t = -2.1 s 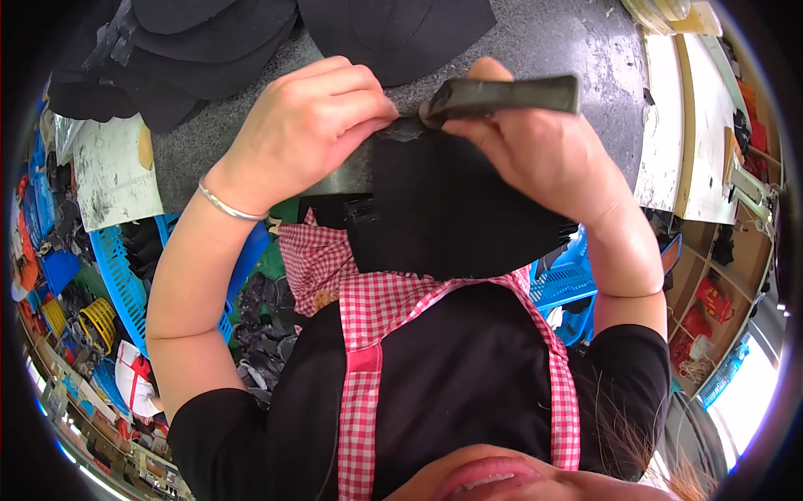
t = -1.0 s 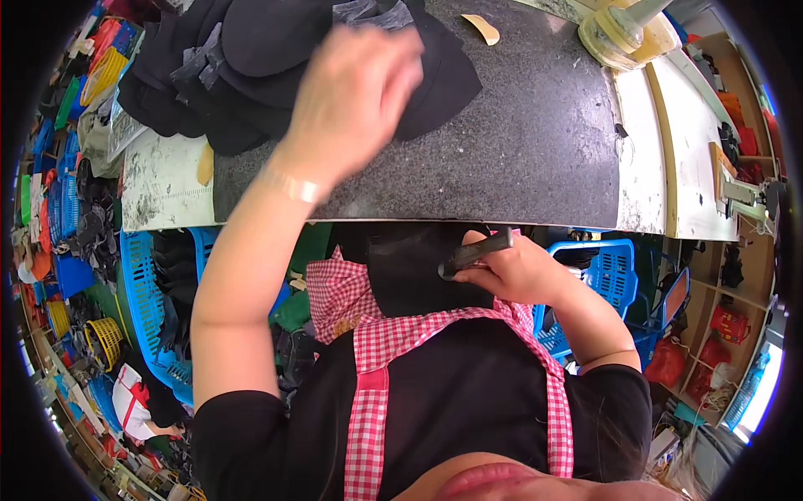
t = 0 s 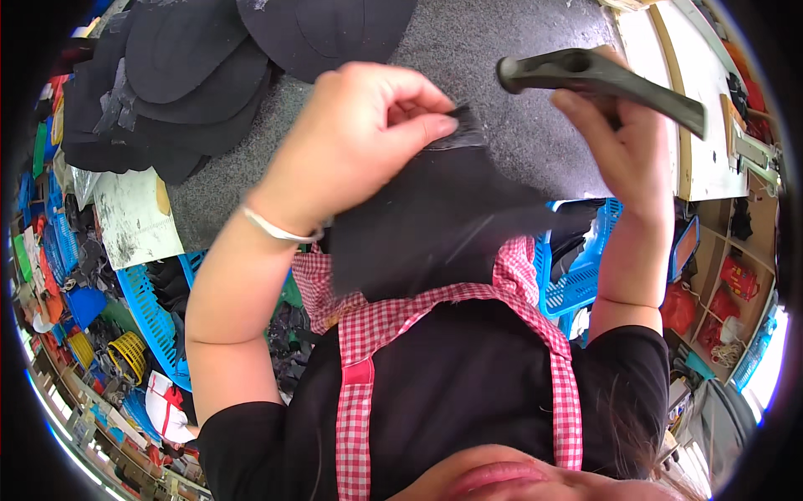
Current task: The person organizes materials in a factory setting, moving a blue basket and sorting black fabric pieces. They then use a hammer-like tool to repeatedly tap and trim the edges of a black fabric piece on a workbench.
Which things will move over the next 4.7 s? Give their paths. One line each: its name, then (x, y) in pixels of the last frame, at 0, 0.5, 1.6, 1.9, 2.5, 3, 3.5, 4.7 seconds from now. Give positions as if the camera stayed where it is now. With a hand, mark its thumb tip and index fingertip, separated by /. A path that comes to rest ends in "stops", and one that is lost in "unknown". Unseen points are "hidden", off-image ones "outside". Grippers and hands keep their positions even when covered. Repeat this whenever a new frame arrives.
metal hammer: (596, 78) (520, 125) (486, 121) (455, 129) (407, 120) (459, 246) (629, 152) (492, 77)
black fabric piece: (433, 207) (450, 215) (432, 223) (423, 228) (425, 224) (409, 269) (409, 279) (409, 279)
black fabric piece: (329, 28) (329, 28) (329, 28) (329, 28) (329, 28) (329, 28) (437, 78) (433, 185)
left hand: (441, 130)/(446, 114) (431, 148)/(434, 129) (379, 166)/(384, 157) (350, 177)/(357, 166) (361, 241)/(382, 234) (357, 241)/(390, 219) (403, 22)/(396, 21) (400, 122)/(414, 104)
right hand: (550, 98)/(554, 80) (485, 143)/(495, 126) (447, 155)/(461, 139) (417, 158)/(431, 139) (385, 162)/(388, 144) (449, 270)/(456, 242) (582, 183)/(588, 141) (454, 106)/(465, 85)

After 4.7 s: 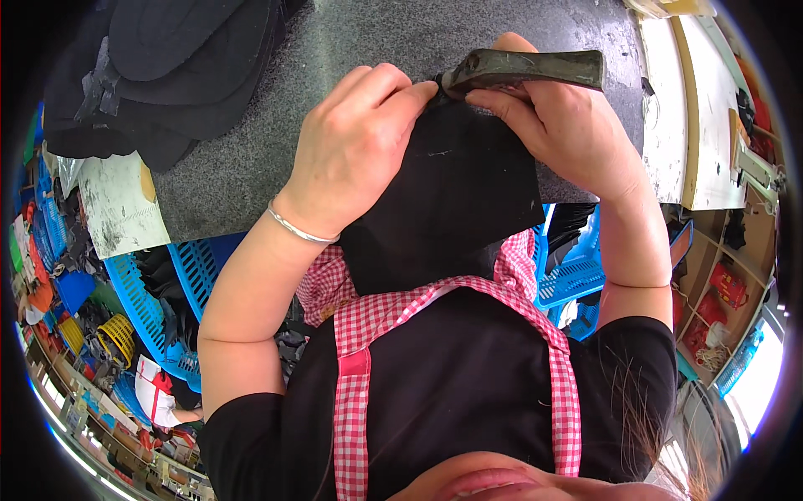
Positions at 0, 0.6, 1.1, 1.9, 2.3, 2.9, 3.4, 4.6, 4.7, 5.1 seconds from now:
metal hammer: (521, 69) (504, 63) (462, 91) (388, 75) (451, 229) (623, 126) (675, 122) (523, 110) (525, 111) (537, 130)
black fabric piece: (452, 182) (450, 183) (436, 191) (437, 194) (407, 245) (419, 276) stops
black fabric piece: hidden hidden hidden hidden outside outside (411, 161) (439, 177) (440, 178) (442, 206)
left hand: (414, 107)/(432, 88) (399, 115)/(408, 103) (366, 135)/(368, 123) (362, 227)/(385, 218) (361, 275)/(393, 264) unknown
right hand: (477, 95)/(490, 73) (467, 85)/(475, 68) (419, 117)/(437, 83) (359, 142)/(375, 118) (435, 255)/(444, 220) (577, 145)/(589, 129) (645, 123)/(648, 109) (480, 132)/(492, 109) (480, 133)/(489, 112) (492, 155)/(497, 136)

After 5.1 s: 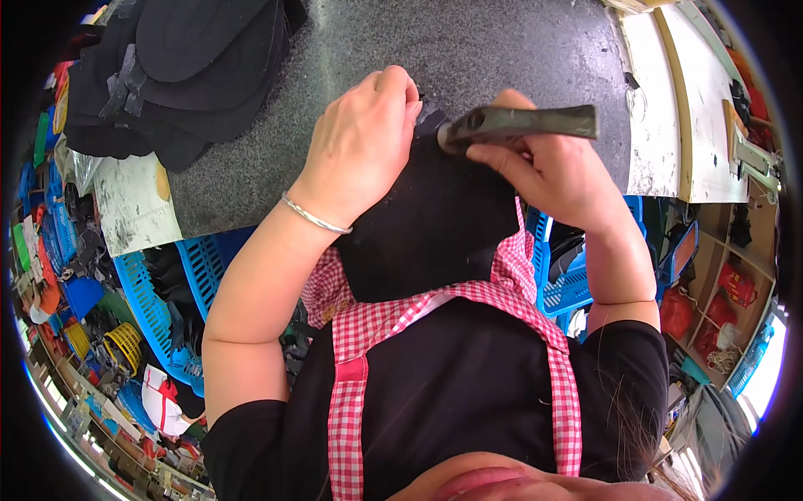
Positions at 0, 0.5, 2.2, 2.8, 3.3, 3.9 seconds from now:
metal hammer: (517, 124) (492, 86) (421, 137) (385, 130) (444, 213) (534, 113)
black fabric piece: (433, 200) (436, 184) (396, 202) (406, 248) (386, 258) (428, 254)
black fabric piece: (197, 35) (197, 35) hidden hidden (235, 26) (414, 133)
left hand: (416, 106)/(403, 94) (409, 120)/(409, 97) (335, 174)/(338, 160) (376, 234)/(404, 216) (240, 22)/outside (432, 203)/(448, 151)
right hand: (477, 150)/(481, 133) (456, 113)/(469, 95) (394, 148)/(405, 128) (363, 167)/(372, 140) (433, 254)/(434, 228) (499, 149)/(498, 127)

